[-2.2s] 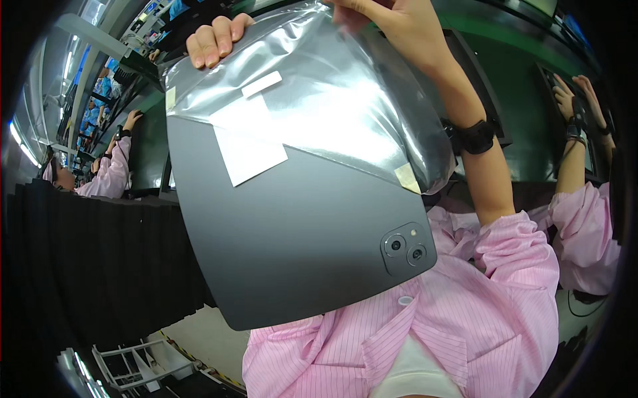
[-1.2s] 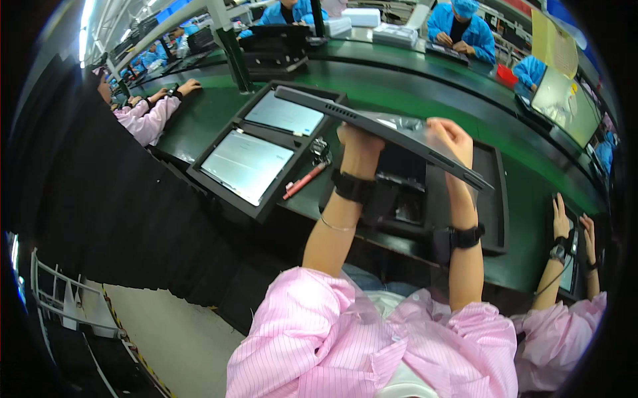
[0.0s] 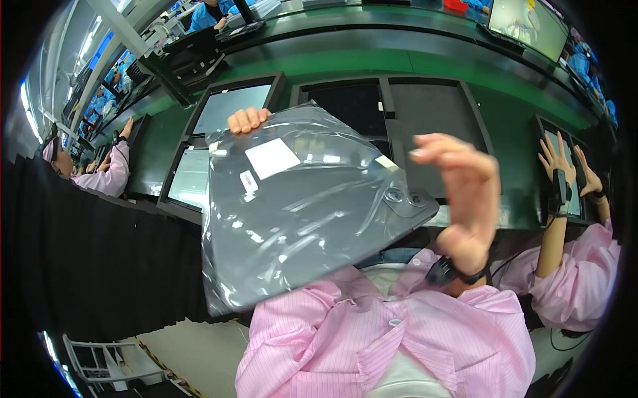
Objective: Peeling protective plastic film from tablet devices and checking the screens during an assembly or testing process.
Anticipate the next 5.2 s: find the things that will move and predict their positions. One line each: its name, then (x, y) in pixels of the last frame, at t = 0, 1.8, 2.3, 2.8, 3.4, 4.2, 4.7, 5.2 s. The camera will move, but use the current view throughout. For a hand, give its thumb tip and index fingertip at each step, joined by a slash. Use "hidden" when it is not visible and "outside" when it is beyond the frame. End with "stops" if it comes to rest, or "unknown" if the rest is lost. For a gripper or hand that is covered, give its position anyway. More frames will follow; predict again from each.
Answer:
grey tablet with protective film: (304, 204) (268, 214) (260, 222) (275, 195) (360, 186) (375, 181) (411, 187) (444, 178)
right hand: (440, 233)/(443, 164) (331, 251)/(339, 243) (323, 250)/(333, 243) (343, 277)/(353, 260) (433, 97)/(423, 99) (434, 129)/(428, 103) (468, 137)/(463, 118) (449, 147)/(442, 145)

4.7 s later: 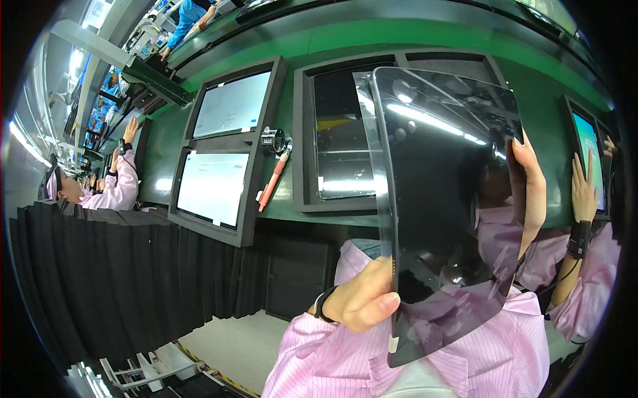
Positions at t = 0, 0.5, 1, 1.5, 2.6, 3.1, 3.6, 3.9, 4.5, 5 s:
grey tablet with protective film: (449, 204) (481, 194) (526, 162) (476, 223) (478, 130) (471, 144) (484, 139) (472, 134) (484, 131) (470, 124)
left hand: (388, 303)/(418, 255) (470, 304)/(476, 207) (439, 274)/(441, 216) (377, 228)/(382, 192) (472, 226)/(471, 124) (477, 256)/(507, 186) (494, 265)/(512, 189) (492, 252)/(502, 169) (317, 165)/(305, 144) (332, 203)/(318, 192)
right hand: (514, 141)/(504, 112) (489, 147)/(482, 144) (580, 205)/(579, 169) (519, 289)/(564, 283) (529, 190)/(539, 162) (517, 208)/(555, 188) (525, 193)/(560, 175) (516, 174)/(538, 153) (499, 68)/(498, 72) (445, 116)/(449, 107)

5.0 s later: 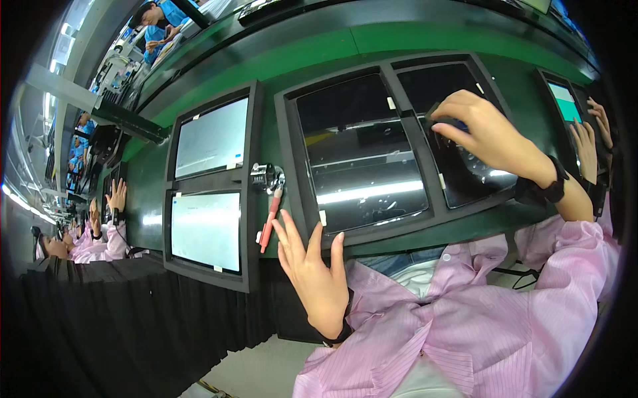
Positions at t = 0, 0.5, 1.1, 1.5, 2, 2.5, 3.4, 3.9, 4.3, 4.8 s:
grey tablet with protective film: (361, 151) (361, 151) (329, 121) (355, 158) (369, 156) (383, 111) (396, 185) (384, 179) (360, 153) (190, 71)
left hand: (337, 238)/(320, 227) (342, 238)/(323, 228) (282, 166)/(235, 101) (277, 64)/(273, 21) (325, 44)/(309, 22) (248, 122)/(213, 69) (325, 297)/(313, 234) (334, 227)/(319, 187) (329, 187)/(309, 159) (301, 207)/(284, 181)
right hand: (443, 128)/(444, 116) (406, 155)/(413, 129) (389, 159)/(383, 108) (402, 216)/(396, 175) (405, 213)/(404, 170) (439, 154)/(433, 110) (502, 193)/(459, 168) (442, 131)/(424, 138) (405, 116)/(405, 105) (419, 198)/(395, 143)

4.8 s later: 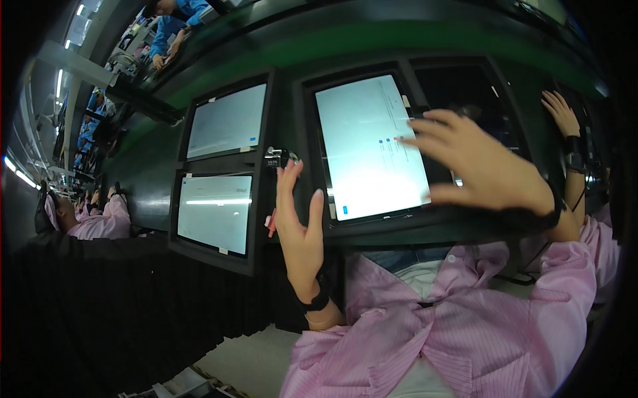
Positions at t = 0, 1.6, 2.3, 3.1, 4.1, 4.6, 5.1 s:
grey tablet with protective film: (214, 212) (214, 212) (214, 212) (214, 212) (170, 232) (414, 181) (428, 186)
tablet with lit white screen: (226, 121) (226, 121) (226, 121) (226, 121) (187, 97) (489, 84) (441, 83)
black foam two-slot tray: (220, 165) (220, 165) (220, 165) (220, 165) (176, 162) (459, 120) (435, 129)
left hand: (320, 191)/(305, 164) (292, 175)/(299, 183) (283, 191)/(295, 198) (255, 232)/(260, 232) (215, 294)/(187, 292) (399, 267)/(369, 232) (434, 293)/(438, 279)
right hand: (435, 193)/(416, 137) outside (298, 175)/(269, 148) (285, 121)/(276, 100) (249, 21)/(272, 8) (558, 72)/(555, 66) (491, 102)/(502, 66)

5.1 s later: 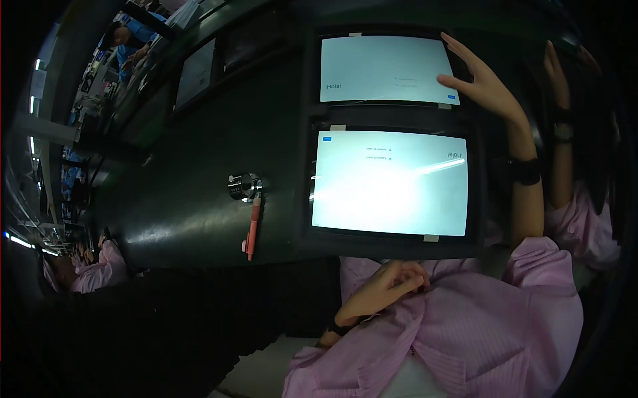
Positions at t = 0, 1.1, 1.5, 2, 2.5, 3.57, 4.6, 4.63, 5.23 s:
grey tablet with protective film: (389, 183) (382, 124) (399, 158) (402, 154) (403, 161) (407, 157) (404, 160) (404, 160) (404, 175)
tablet with lit white screen: (387, 70) (405, 65) (412, 63) stops
black foam two-slot tray: (391, 117) (377, 131) stops
left hand: (419, 286)/(422, 270) (370, 250)/(324, 198) (415, 251)/(404, 184) (407, 240)/(394, 185) (422, 257)/(363, 189) (422, 250)/(360, 187) (382, 243)/(358, 187) (381, 244)/(355, 187) (380, 265)/(354, 208)
right hand: (443, 79)/(451, 36) (462, 99)/(454, 95) (455, 126)/(438, 123) (454, 130)/(434, 125) (450, 131)/(430, 125) (448, 131)/(429, 125) (449, 130)/(429, 125) (449, 131)/(429, 125) (490, 169)/(474, 137)

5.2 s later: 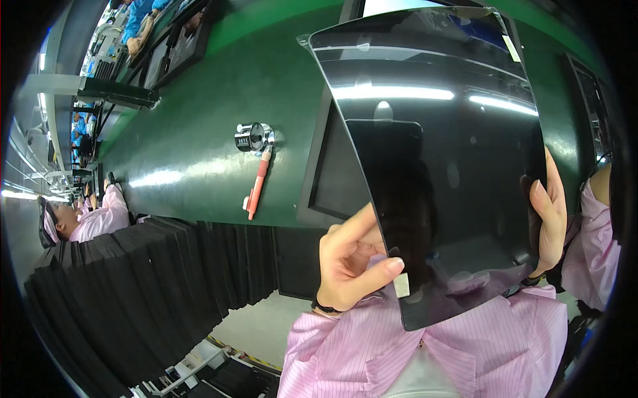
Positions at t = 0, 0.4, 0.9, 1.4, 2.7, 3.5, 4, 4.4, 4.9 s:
grey tablet with protective film: (444, 159) (438, 171) (439, 186) (437, 198) (568, 317) (552, 241) (536, 228) (522, 216) (413, 255)
left hand: (394, 260)/(378, 186) (374, 223)/(386, 206) (347, 240)/(377, 211) (364, 236)/(374, 209) unknown
right hand: (536, 180)/(523, 137) (530, 198)/(525, 148) (532, 196)/(523, 151) (522, 204)/(512, 157) (478, 100)/(456, 160) (526, 132)/(511, 152) (522, 147)/(506, 170) (503, 151)/(485, 180) (421, 158)/(397, 200)

